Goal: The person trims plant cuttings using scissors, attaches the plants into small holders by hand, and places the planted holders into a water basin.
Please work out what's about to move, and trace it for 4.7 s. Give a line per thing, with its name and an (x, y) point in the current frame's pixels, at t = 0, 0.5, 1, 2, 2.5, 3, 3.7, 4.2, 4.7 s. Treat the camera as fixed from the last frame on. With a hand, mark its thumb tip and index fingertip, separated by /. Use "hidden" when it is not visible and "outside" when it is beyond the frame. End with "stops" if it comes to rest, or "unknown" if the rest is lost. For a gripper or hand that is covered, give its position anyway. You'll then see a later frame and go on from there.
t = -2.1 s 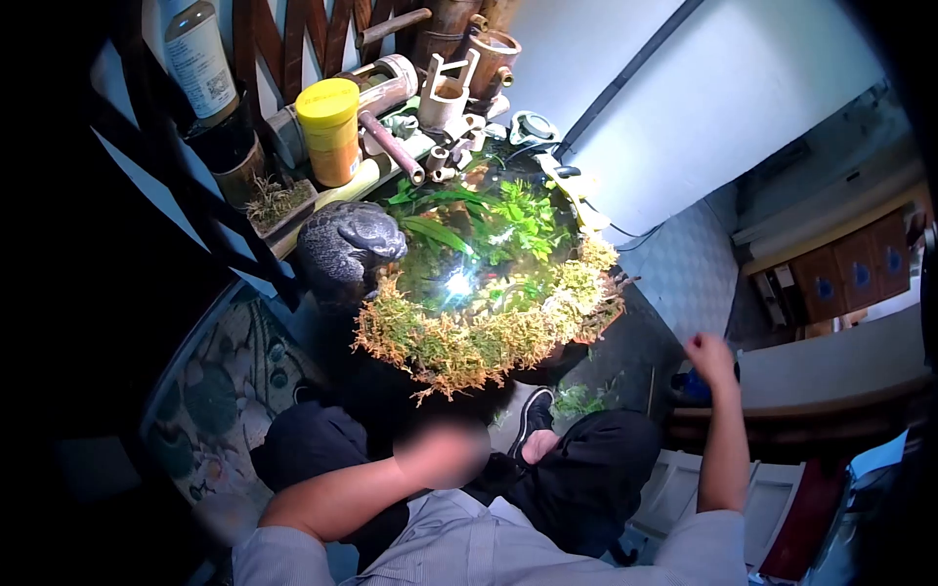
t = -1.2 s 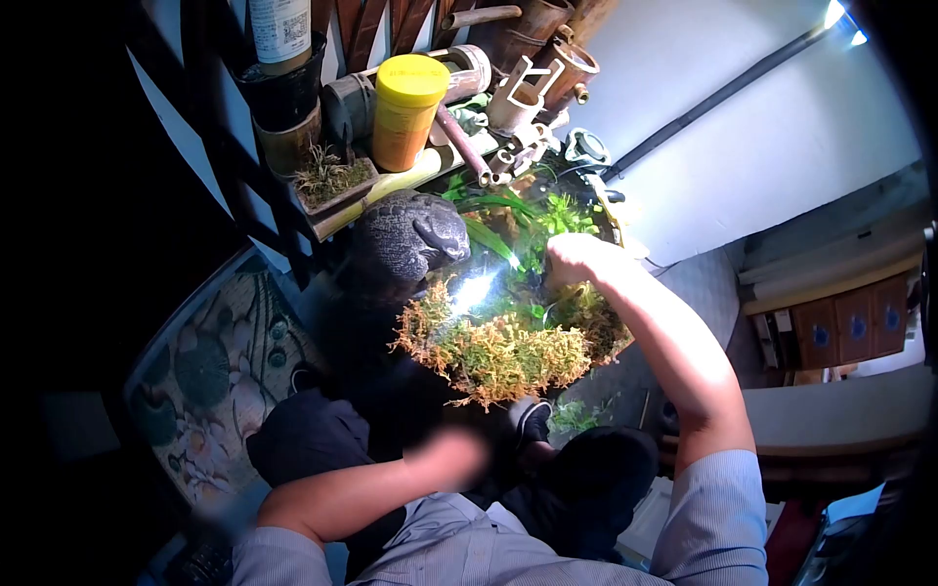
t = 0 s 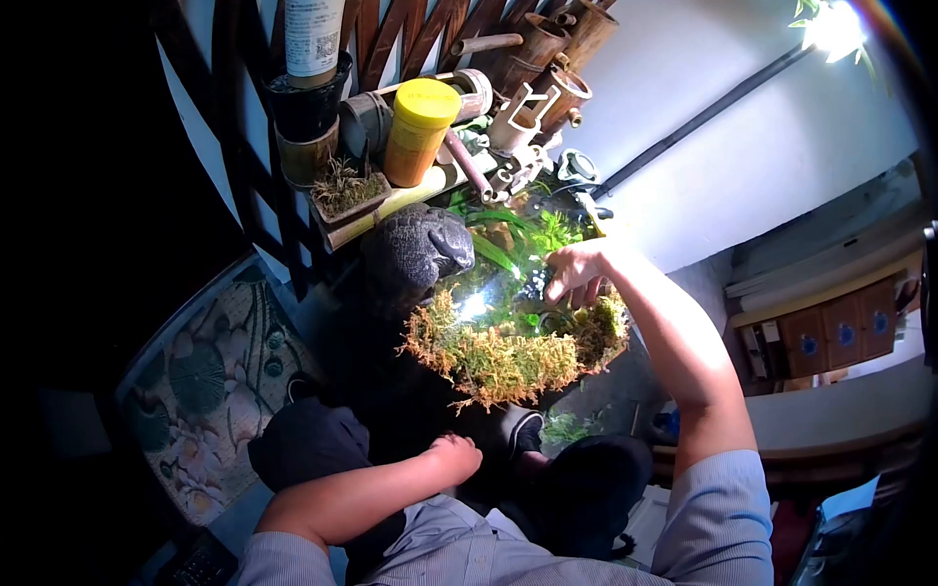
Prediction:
small black plant holder with green stems: hidden (577, 264) (651, 219) (817, 323) (706, 436) (696, 409) (727, 410) (740, 424) (731, 413)
left hand: (459, 468)/(462, 458) (450, 464)/(460, 452) (456, 467)/(458, 454) (490, 482)/(495, 462) (706, 422)/(692, 427) (708, 423)/(702, 405) (734, 431)/(737, 412) (741, 434)/(742, 414) (733, 422)/(732, 403)
right hand: (548, 298)/(546, 269) (599, 276)/(577, 253) (678, 229)/(638, 219) (833, 342)/(800, 320) (700, 449)/(703, 428) (670, 437)/(675, 427) (696, 426)/(692, 417) (548, 505)/(543, 504) (525, 537)/(526, 543)

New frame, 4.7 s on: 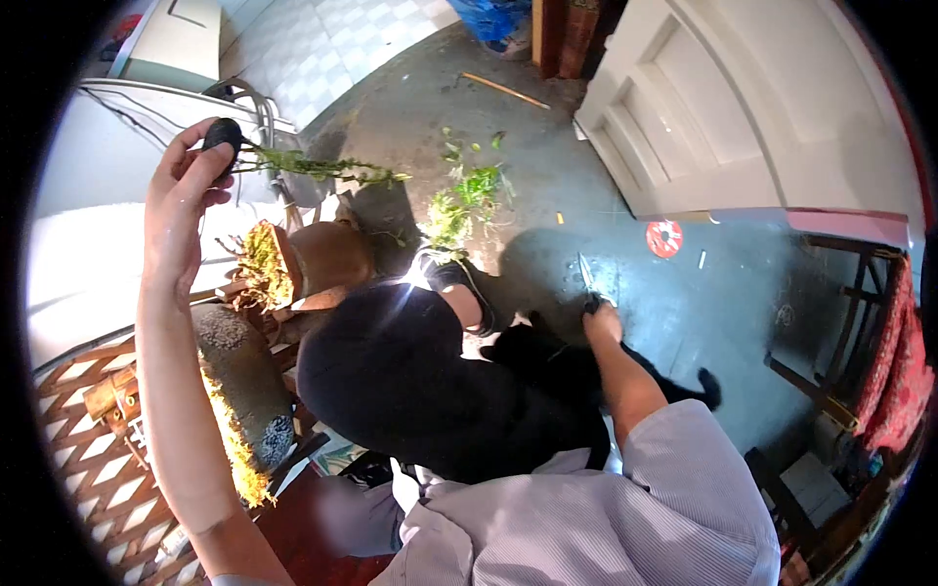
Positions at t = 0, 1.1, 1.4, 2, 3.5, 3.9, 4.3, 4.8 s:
small black plant holder with green stems: (223, 141) (250, 138) (262, 138) (266, 142) (259, 412) (299, 463) (332, 449) (343, 436)
metal scissors: (591, 289) (470, 269) (384, 235) (382, 215) hidden hidden hidden hidden
left hand: (221, 145)/(219, 125) (263, 147)/(250, 127) (274, 150)/(255, 125) (283, 153)/(264, 125) (242, 412)/(254, 392) (286, 461)/(295, 451) (320, 447)/(328, 440) (329, 437)/(340, 425)
right hand: (586, 314)/(603, 308) (450, 255)/(436, 264) (405, 197)/(364, 287) (395, 180)/(386, 250) (308, 273)/(297, 234) (305, 466)/(294, 440) (324, 440)/(329, 440) (301, 412)/(308, 410)

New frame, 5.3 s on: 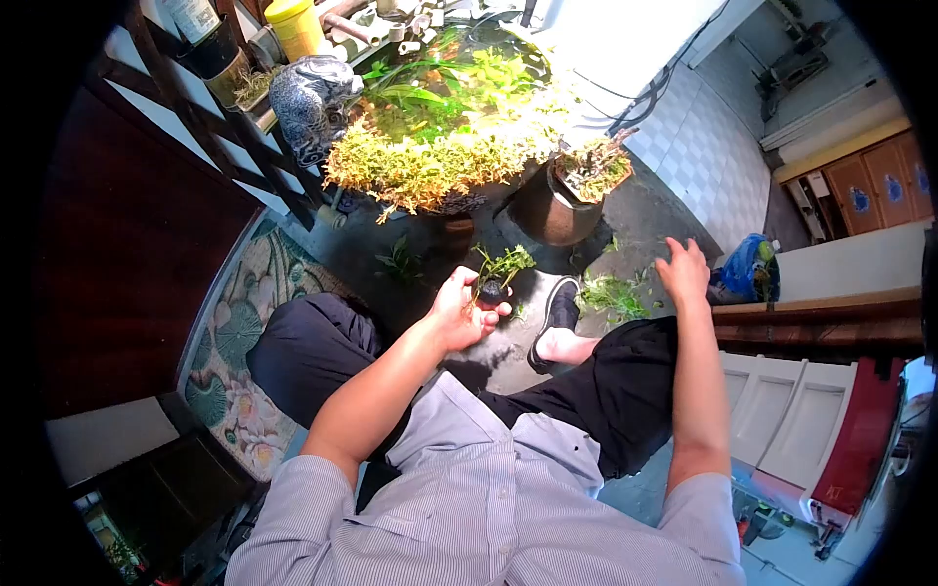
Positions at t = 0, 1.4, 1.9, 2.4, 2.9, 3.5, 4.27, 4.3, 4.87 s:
left hand: (476, 275)/(509, 290) (481, 276)/(513, 290) (481, 269)/(517, 283) (486, 270)/(523, 284) (491, 272)/(521, 293) (482, 265)/(517, 278) (499, 274)/(525, 280) (500, 274)/(526, 280) (492, 268)/(521, 279)
right hand: (660, 251)/(668, 250) (569, 259)/(564, 258) (660, 261)/(673, 256) (528, 296)/(530, 292) (531, 293)/(533, 275) (579, 287)/(578, 280) (540, 288)/(534, 272) (542, 289)/(537, 273) (576, 273)/(573, 271)

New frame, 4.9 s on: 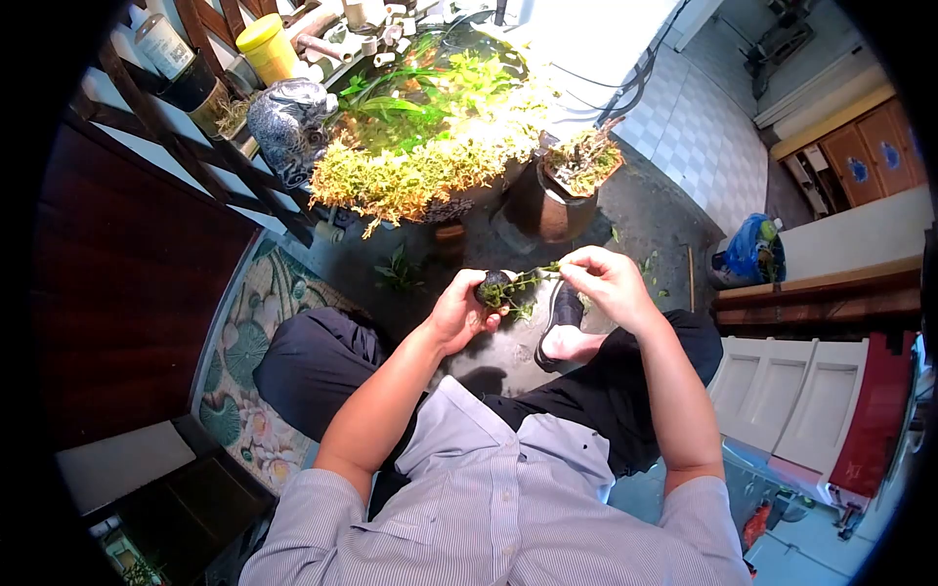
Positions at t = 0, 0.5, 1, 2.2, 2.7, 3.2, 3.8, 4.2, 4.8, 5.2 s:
small black plant holder with green stems: (494, 289) (487, 290) (497, 287) (508, 292) (513, 298) (498, 286) (497, 280) (498, 284) (494, 283) (502, 284)
left hand: (484, 272)/(514, 280) (474, 272)/(502, 286) (482, 271)/(500, 286) (511, 315)/(511, 262) (516, 328)/(510, 269) (506, 305)/(501, 269) (499, 306)/(500, 261) (500, 309)/(501, 264) (498, 308)/(497, 262) (508, 308)/(506, 264)
right hand: (567, 271)/(565, 269) (676, 257)/(688, 260) (521, 298)/(525, 290) (622, 234)/(634, 239) (528, 277)/(535, 284) (558, 257)/(557, 258) (574, 258)/(572, 245) (534, 287)/(536, 276) (614, 236)/(615, 228) (561, 261)/(559, 235)

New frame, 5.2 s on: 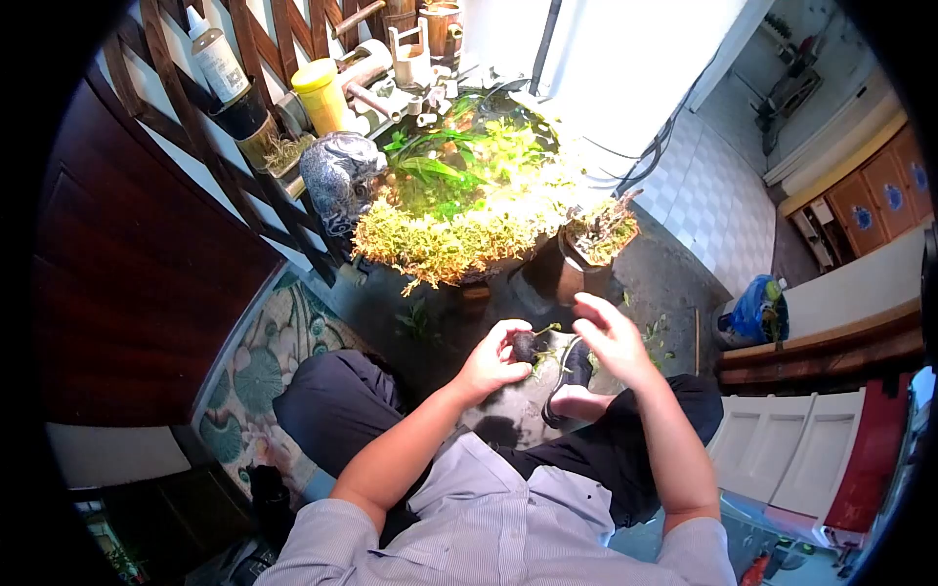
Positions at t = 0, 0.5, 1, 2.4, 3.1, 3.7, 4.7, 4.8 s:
small black plant holder with green stems: (523, 346) (521, 344) (516, 341) (513, 344) (527, 371) (545, 324) (484, 131) (480, 139)
left hand: (528, 369)/(528, 328) (522, 352)/(527, 329) (515, 339)/(521, 332) (508, 336)/(514, 332) (529, 395)/(539, 347) (518, 369)/(517, 316) (505, 385)/(503, 380) (504, 384)/(502, 380)
right hand: (579, 328)/(578, 303) (550, 350)/(551, 343) (576, 331)/(576, 331) (575, 330)/(576, 326) (541, 377)/(527, 347) (559, 337)/(548, 303) (480, 140)/(501, 119) (478, 150)/(500, 129)

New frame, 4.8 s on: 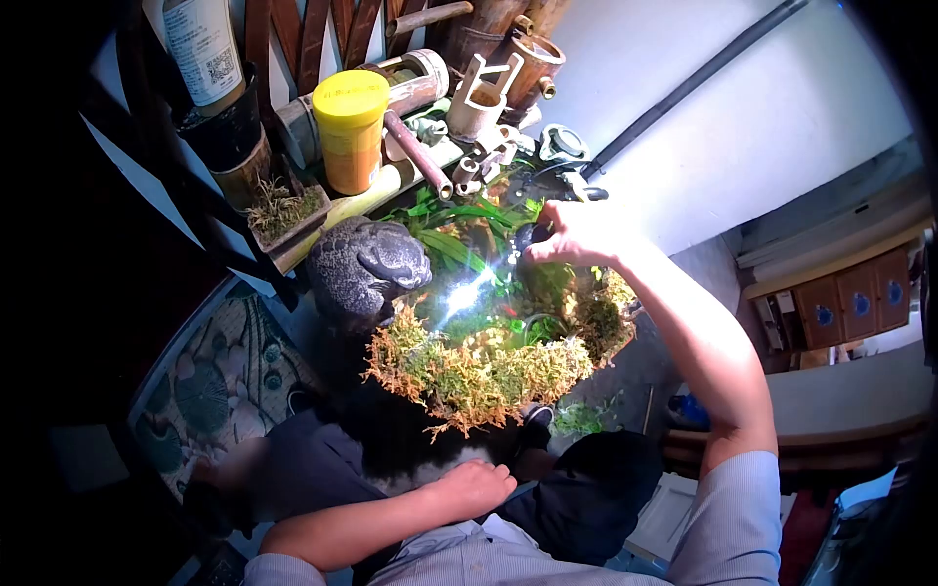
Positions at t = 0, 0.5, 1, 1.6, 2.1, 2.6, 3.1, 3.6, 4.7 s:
small black plant holder with green stems: (531, 237) (525, 258) hidden hidden hidden hidden hidden hidden hidden
left hand: (499, 493)/(497, 488) (491, 495)/(493, 490) (489, 494)/(491, 488) (487, 491)/(487, 486) (484, 488)/(485, 483) (480, 488)/(481, 482) (473, 488)/(474, 481) stops
right hand: (530, 259)/(552, 226) (535, 271)/(546, 266) (547, 280)/(550, 271) (559, 296)/(556, 279) (542, 269)/(542, 260) (531, 263)/(532, 259) (555, 266)/(551, 258) (495, 289)/(505, 289) (501, 283)/(521, 272)

